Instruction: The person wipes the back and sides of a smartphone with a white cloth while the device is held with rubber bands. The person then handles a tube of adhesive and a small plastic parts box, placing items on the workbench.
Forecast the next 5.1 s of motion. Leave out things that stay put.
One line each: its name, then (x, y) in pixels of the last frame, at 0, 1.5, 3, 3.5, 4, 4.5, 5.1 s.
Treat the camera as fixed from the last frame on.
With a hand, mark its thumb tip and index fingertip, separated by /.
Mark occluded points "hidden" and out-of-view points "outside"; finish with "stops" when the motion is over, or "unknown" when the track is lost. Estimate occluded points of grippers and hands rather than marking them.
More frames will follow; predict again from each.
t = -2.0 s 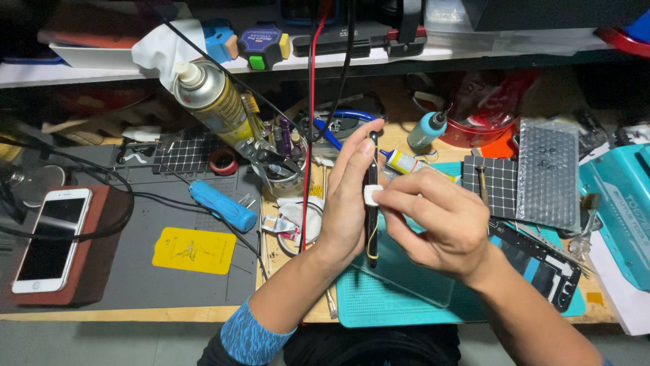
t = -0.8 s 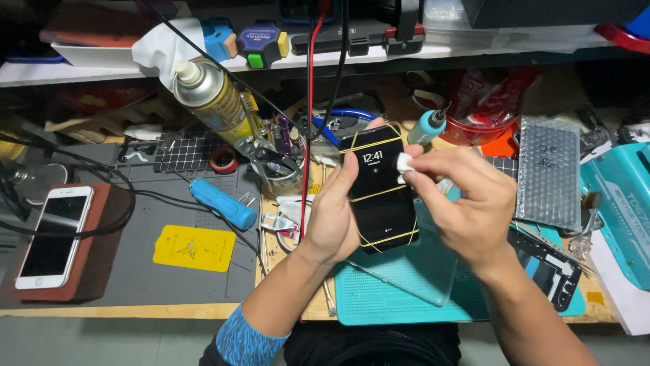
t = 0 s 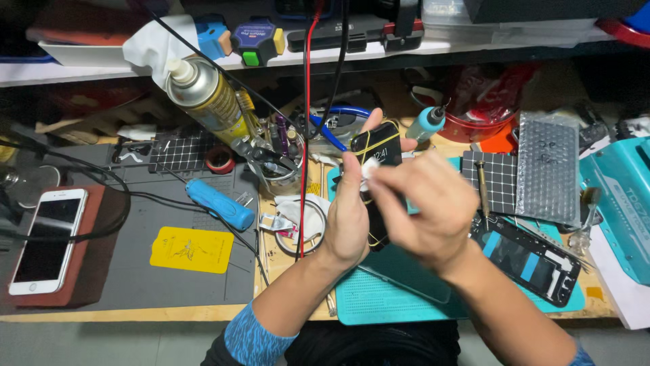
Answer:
black smartphone wrapped in yellow rubber bands: (378, 183) (340, 173) (337, 173) (357, 170) (372, 201) (373, 220) (367, 225)
small white cleaning cloth: (370, 172) (364, 175) (365, 234) (349, 211) (370, 175) (389, 161) (380, 179)
left hand: (342, 153)/(377, 113) (280, 161)/(311, 102) (274, 142)/(309, 106) (301, 157)/(340, 109) (330, 166)/(372, 128) (339, 174)/(399, 186) (334, 181)/(391, 174)
right hand: (381, 168)/(387, 161) (370, 188)/(372, 178) (379, 245)/(372, 231) (364, 219)/(362, 208) (376, 186)/(379, 175) (394, 180)/(390, 161) (390, 196)/(386, 176)

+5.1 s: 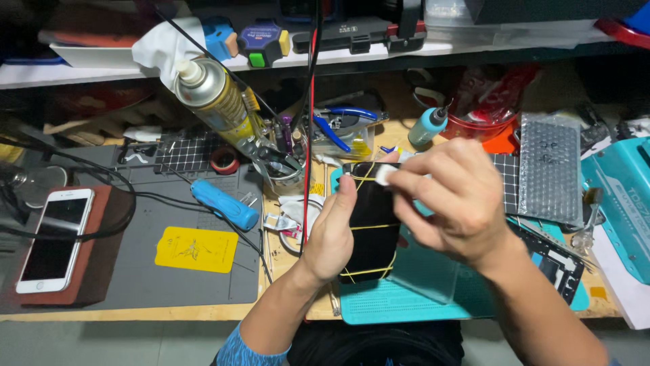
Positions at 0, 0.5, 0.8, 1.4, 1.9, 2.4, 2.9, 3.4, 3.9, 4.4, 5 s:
black smartphone wrapped in yellow rubber bands: (372, 222) (371, 229) (365, 229) (368, 233) (369, 213) (375, 213) (373, 204) (374, 217) (368, 217) (372, 219) (368, 215)
small white cleaning cloth: (385, 175) (374, 182) (386, 180) (420, 173) (389, 203) (395, 169) (375, 173) (358, 181) (350, 206) (367, 185) (372, 191)
left hand: (339, 178)/(395, 172) (344, 183)/(398, 215) (328, 188)/(388, 187) (327, 179)/(395, 176) (328, 163)/(391, 164) (337, 161)/(383, 161) (317, 176)/(339, 151) (329, 181)/(374, 159) (308, 179)/(363, 155) (301, 171)/(382, 168) (317, 177)/(371, 145)
right hand: (395, 192)/(391, 172) (385, 201)/(378, 181) (396, 198)/(388, 175) (435, 183)/(433, 171) (402, 211)/(394, 198) (403, 184)/(399, 170) (380, 185)/(379, 172) (371, 192)/(365, 178) (369, 214)/(363, 200) (373, 204)/(369, 189) (379, 201)/(377, 190)

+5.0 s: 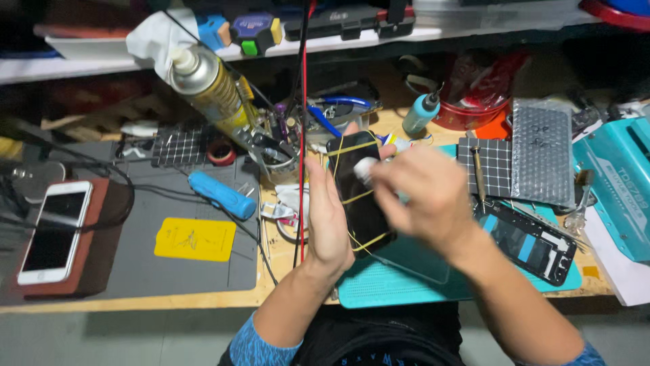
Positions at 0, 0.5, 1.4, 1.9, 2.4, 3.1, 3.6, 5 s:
black smartphone wrapped in yellow rubber bands: (362, 194) (359, 198) (375, 184) (374, 174) (374, 187) (372, 217) (375, 217) (382, 205)
small white cleaning cloth: (365, 170) (355, 172) (389, 184) (402, 176) (427, 174) (410, 173) (425, 198) (408, 165)
left hand: (310, 157)/(363, 126) (335, 158)/(354, 134) (337, 142)/(390, 131) (334, 138)/(374, 136) (321, 138)/(390, 146) (334, 149)/(407, 151) (332, 152)/(412, 173) (377, 154)/(399, 148)
right hand: (371, 180)/(369, 168) (362, 189)/(357, 175) (397, 194)/(395, 182) (409, 191)/(407, 179) (439, 175)/(434, 157) (415, 177)/(406, 175) (419, 180)/(412, 184) (409, 171)/(405, 152)

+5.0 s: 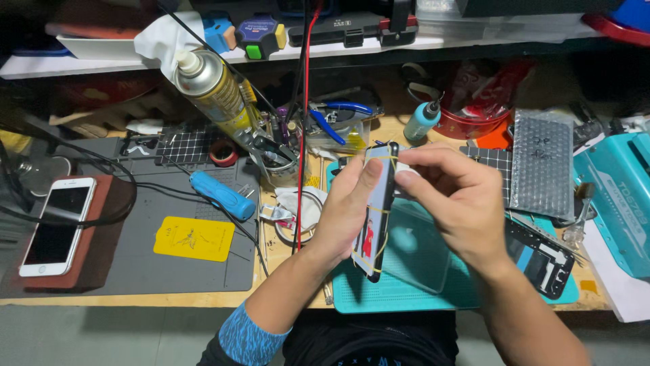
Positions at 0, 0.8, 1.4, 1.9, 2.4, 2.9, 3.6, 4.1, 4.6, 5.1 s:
black smartphone wrapped in yellow rubber bands: (377, 211) (356, 201) (350, 196) (345, 194) (353, 191) (356, 172) (346, 200) (352, 206) (360, 199) (359, 195)
small white cleaning cloth: (403, 173) (347, 173) (342, 182) (379, 158) (364, 174) (370, 176) (393, 147) (393, 162) (380, 162) (359, 171)
left hand: (372, 160)/(396, 156) (332, 145)/(375, 151) (315, 144)/(367, 142) (328, 155)/(373, 146) (386, 231)/(391, 170) (358, 192)/(356, 122) (362, 179)/(390, 157) (320, 148)/(402, 161) (319, 133)/(388, 143) (325, 150)/(378, 150)
right hand: (404, 178)/(401, 160) (359, 184)/(354, 170) (349, 189)/(345, 176) (383, 165)/(381, 152) (379, 196)/(365, 173) (377, 196)/(372, 172) (408, 155)/(403, 138) (397, 152)/(397, 147) (388, 167)/(388, 156) (366, 182)/(366, 167)

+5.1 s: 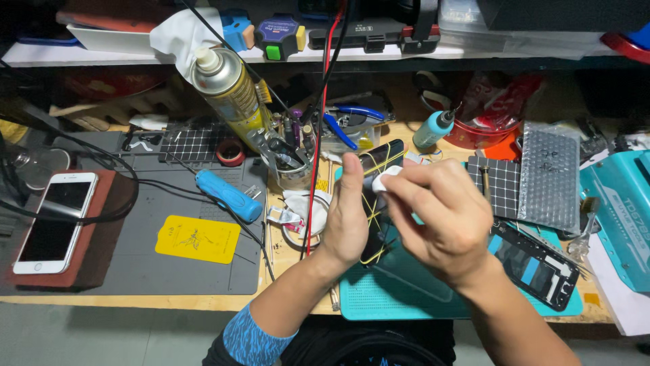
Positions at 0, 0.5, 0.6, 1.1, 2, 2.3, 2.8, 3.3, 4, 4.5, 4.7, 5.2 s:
black smartphone wrapped in yellow rubber bands: (378, 203) (373, 202) (378, 206) (381, 179) (368, 188) (370, 197) (369, 196) (367, 185) (358, 185) (364, 189) (377, 197) (360, 181)
small white cleaning cloth: (384, 180) (373, 188) (377, 182) (433, 176) (421, 186) (426, 176) (430, 170) (441, 173) (427, 193) (423, 187) (400, 175) (394, 218)
left hand: (346, 157)/(398, 158) (344, 162)/(388, 153) (346, 167)/(385, 151) (405, 198)/(380, 131) (409, 204)/(395, 145) (419, 214)/(404, 152) (419, 216)/(406, 151) (408, 202)/(395, 139) (336, 130)/(380, 122) (317, 126)/(394, 130) (330, 129)/(404, 134) (299, 128)/(370, 122)
right hand: (389, 191)/(392, 177) (374, 196)/(376, 184) (378, 190)/(380, 181) (443, 174)/(441, 165) (425, 186)/(430, 174) (427, 179)/(433, 164) (426, 171)/(433, 161) (440, 170)/(446, 163) (420, 194)/(424, 183) (419, 188)/(423, 169) (403, 181)/(408, 168) (403, 224)/(399, 215)

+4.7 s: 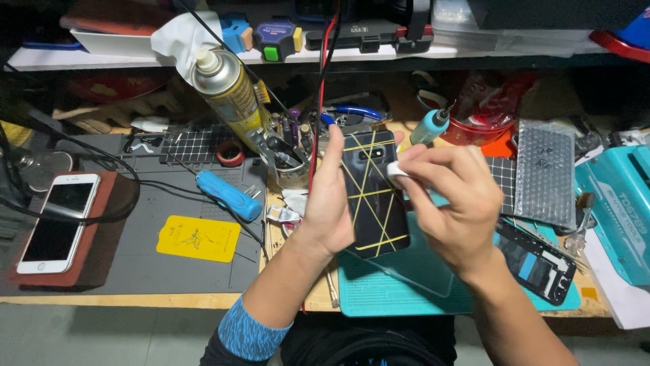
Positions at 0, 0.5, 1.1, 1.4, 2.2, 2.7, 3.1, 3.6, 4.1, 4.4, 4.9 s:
black smartphone wrapped in yellow rubber bands: (375, 193) (358, 178) (369, 175) (362, 182) (169, 221) (156, 222) (159, 233) stops
small white cleaning cloth: (396, 170) (391, 212) (411, 194) (410, 192) (184, 227) (172, 222) (180, 206) (350, 183) (457, 181) (441, 171) (482, 162)
yellow and white adhesive tube: (415, 164) (415, 164) (415, 164) (415, 164) (415, 164) (415, 164) (415, 164) hidden hidden hidden (427, 171)
left hand: (328, 126)/(400, 130) (298, 127)/(366, 120) (319, 133)/(365, 137) (326, 136)/(374, 127) (158, 222)/(132, 208) (155, 227)/(130, 212) (160, 213)/(141, 192) (351, 192)/(347, 163) (441, 167)/(449, 154) (433, 155)/(437, 152) (403, 162)/(404, 149)
right hand: (399, 176)/(404, 162) (400, 218)/(395, 208) (424, 199)/(426, 189) (405, 191)/(403, 184) (175, 225)/(180, 227) (171, 226)/(186, 222) (175, 210)/(183, 199) (362, 170)/(360, 163) (476, 178)/(471, 169) (462, 174)/(462, 148) (485, 152)/(487, 155)

